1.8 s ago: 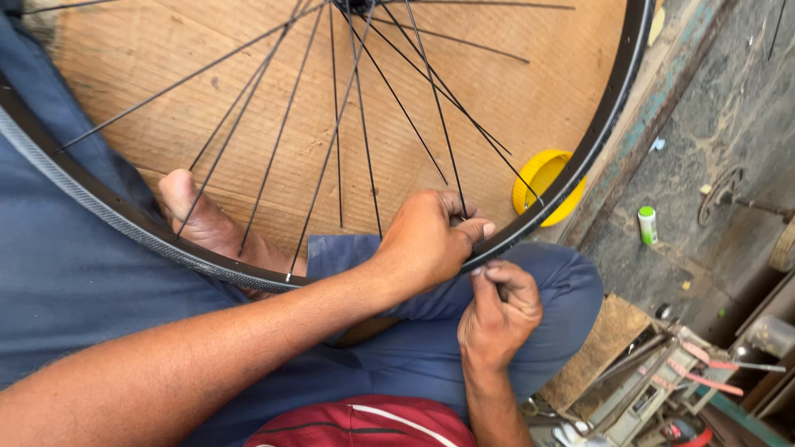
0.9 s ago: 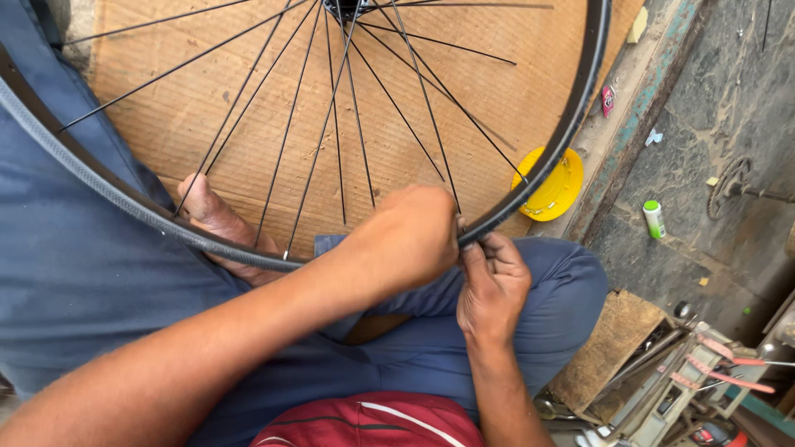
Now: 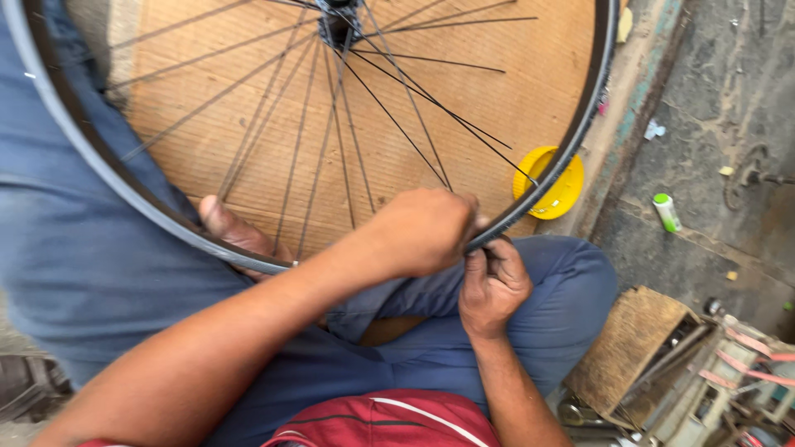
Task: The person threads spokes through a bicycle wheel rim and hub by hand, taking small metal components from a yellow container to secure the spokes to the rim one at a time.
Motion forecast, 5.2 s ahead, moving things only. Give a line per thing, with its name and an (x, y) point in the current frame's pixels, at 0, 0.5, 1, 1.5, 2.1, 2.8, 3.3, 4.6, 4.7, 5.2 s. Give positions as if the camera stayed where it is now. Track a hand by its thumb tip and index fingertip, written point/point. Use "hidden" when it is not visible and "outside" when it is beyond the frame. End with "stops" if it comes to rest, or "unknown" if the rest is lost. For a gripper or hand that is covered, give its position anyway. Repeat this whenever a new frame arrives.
black spoked bicycle wheel: (333, 43) (335, 31) (343, 29) (359, 43) (369, 27) (373, 28) (354, 25) (327, 39) (372, 51) (326, 40)
left hand: (471, 232)/(456, 224) (483, 227)/(453, 233) (470, 266)/(461, 253) (481, 278)/(474, 268) (469, 268)/(472, 256) (463, 274)/(470, 254) (459, 269)/(461, 249) (457, 263)/(460, 255) (450, 270)/(455, 259) (445, 272)/(449, 265)
right hand: (473, 247)/(481, 236) (472, 253)/(480, 238) (500, 261)/(509, 253) outside outside outside (161, 0)/outside (51, 4)/outside (43, 16)/outside (49, 27)/(9, 49)

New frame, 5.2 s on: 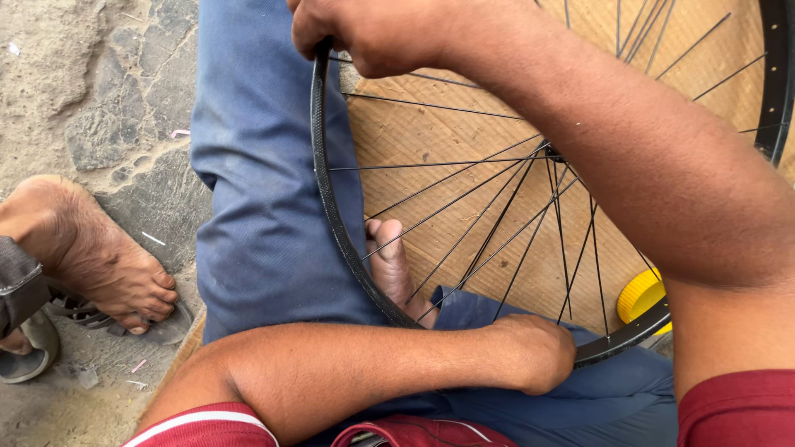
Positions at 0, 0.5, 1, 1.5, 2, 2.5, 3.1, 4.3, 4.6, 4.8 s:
black spoked bicycle wheel: (556, 143) (568, 138) (584, 125) (589, 128) (566, 125) (582, 181) (610, 160) (630, 144) (649, 162) (631, 170)
left hand: (532, 374)/(535, 366) (540, 375)/(542, 370) (541, 368)/(538, 367) (537, 367)/(537, 364) (515, 346)/(511, 342) (511, 352)/(499, 344) (521, 347)/(486, 330) (621, 224)/(622, 225) (645, 222)/(644, 212) (632, 222)/(623, 214)
right hand: (354, 46)/(317, 50) (331, 78)/(324, 78) (317, 181)/(323, 170) (324, 180)/(328, 167) (661, 216)/(673, 207) (567, 372)/(598, 360) (562, 388)/(595, 388) (681, 140)/(677, 148) (650, 268)/(636, 269) (557, 332)/(569, 321)

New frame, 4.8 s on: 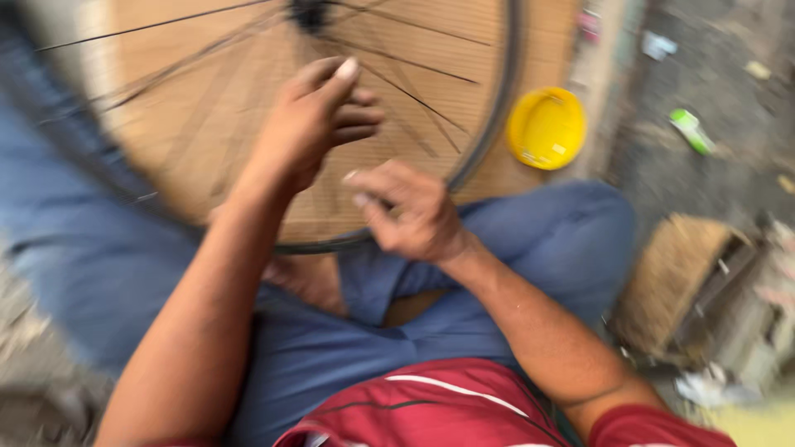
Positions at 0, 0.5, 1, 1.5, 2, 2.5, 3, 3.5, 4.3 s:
black spoked bicycle wheel: (304, 31) (345, 50) (293, 75) (303, 115) (306, 109) (311, 102) (314, 105) (306, 90) (330, 57)
left hand: (344, 69)/(357, 70) (393, 116)/(396, 108) (415, 148)/(420, 145) (427, 160)/(437, 150) (437, 172)/(439, 183) (442, 175)/(439, 192) (440, 178)/(437, 193) (443, 184)/(431, 192) (448, 181)/(441, 199)
right hand: (370, 202)/(361, 185) (414, 123)/(420, 119) (517, 150)/(511, 146) (533, 165)/(527, 155) (523, 152)/(519, 144) (466, 211)/(478, 191) (457, 207)/(481, 190) (473, 203)/(490, 184) (530, 168)/(538, 158)

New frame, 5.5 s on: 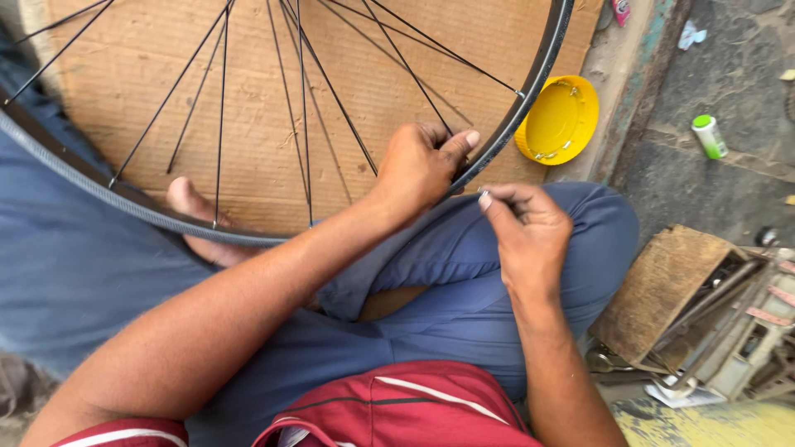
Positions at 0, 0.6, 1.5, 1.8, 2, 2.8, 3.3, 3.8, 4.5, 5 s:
black spoked bicycle wheel: (267, 43) (283, 32) (278, 16) (275, 14) (275, 12) outside outside outside outside outside
small silver spoke nipple: (481, 191) (491, 180) (484, 175) (480, 169) (480, 169) hidden hidden hidden hidden hidden
left hand: (476, 137)/(466, 159) (486, 133)/(460, 168) (482, 136)/(466, 169) (484, 135)/(471, 169) (485, 134)/(471, 169) (482, 151)/(457, 160) (484, 164)/(460, 168) (485, 162)/(463, 160) (371, 175)/(358, 181) outside
right hand: (485, 195)/(492, 186) (486, 182)/(498, 181) (488, 182)/(504, 181) (486, 180)/(505, 181) (488, 181)/(505, 182) (479, 182)/(485, 169) (480, 184)/(483, 165) (483, 183)/(483, 167) (434, 185)/(423, 174) (353, 250)/(348, 240)

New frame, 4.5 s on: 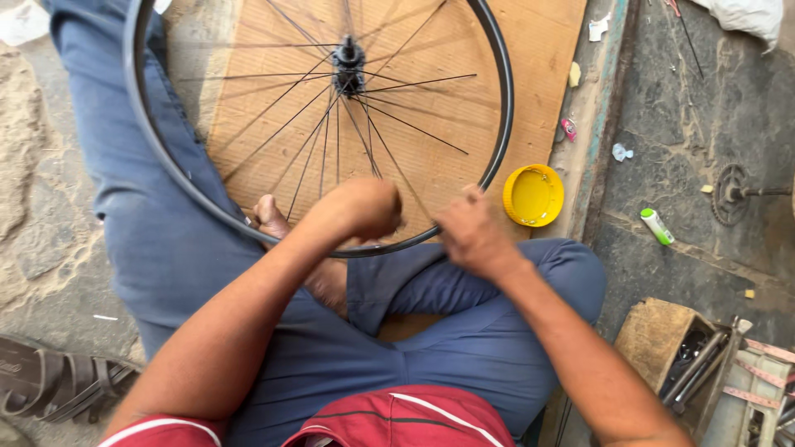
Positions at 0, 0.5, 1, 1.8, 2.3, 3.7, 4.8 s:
black spoked bicycle wheel: (345, 72) (355, 66) (374, 73) (395, 73) (381, 61) (367, 123) (342, 132)
round yellow container: (533, 195) (533, 195) (533, 195) (533, 195) (533, 195) (558, 200) (544, 189)
left hand: (394, 218)/(384, 224) (397, 90)/(398, 91) (407, 115)/(406, 122) (418, 113)/(423, 116) (395, 110)/(400, 109) (440, 176)/(444, 166) (444, 197)/(447, 198)
right hand: (442, 229)/(433, 218) (375, 268)/(373, 257) (388, 288)/(384, 256) (433, 64)/(430, 70) (449, 64)/(450, 74) (582, 193)/(588, 179) (625, 143)/(621, 133)

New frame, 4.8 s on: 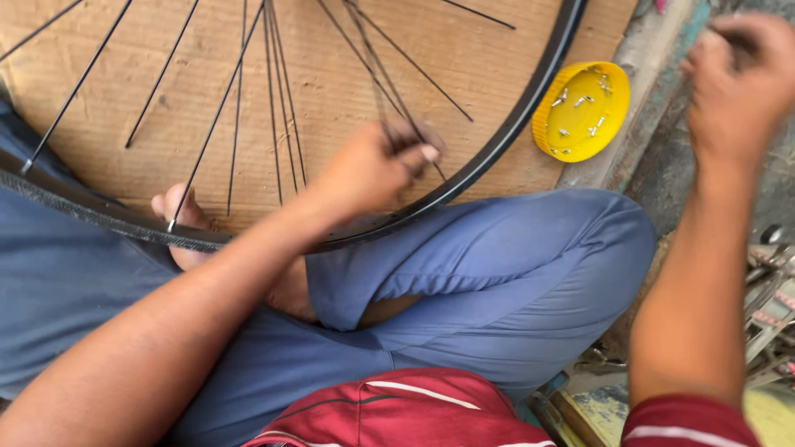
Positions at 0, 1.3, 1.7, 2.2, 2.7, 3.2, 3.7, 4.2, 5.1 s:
black spoked bicycle wheel: (273, 50) (285, 58) (287, 52) outside outside outside outside (242, 1) (280, 29)
small silver spoke nipple: hidden (455, 196) (451, 188) hidden hidden hidden hidden (523, 87) (523, 87)
small silver spoke nipple: hidden hidden hidden hidden hidden hidden hidden (514, 165) (484, 189)
left hand: (439, 150)/(443, 148) (445, 164)/(443, 178) (450, 170)/(444, 183) (455, 174)/(433, 190) (456, 168)/(431, 185) (456, 174)/(435, 196) (423, 160)/(387, 123) (475, 133)/(459, 165) (473, 136)/(454, 159)
right hand: (713, 51)/(713, 32) (467, 200)/(481, 196) (469, 200)/(483, 189) (520, 185)/(528, 176) (561, 104)/(556, 89) (548, 148)/(552, 137) (486, 177)/(472, 156) (520, 173)/(519, 160) (483, 185)/(498, 180)

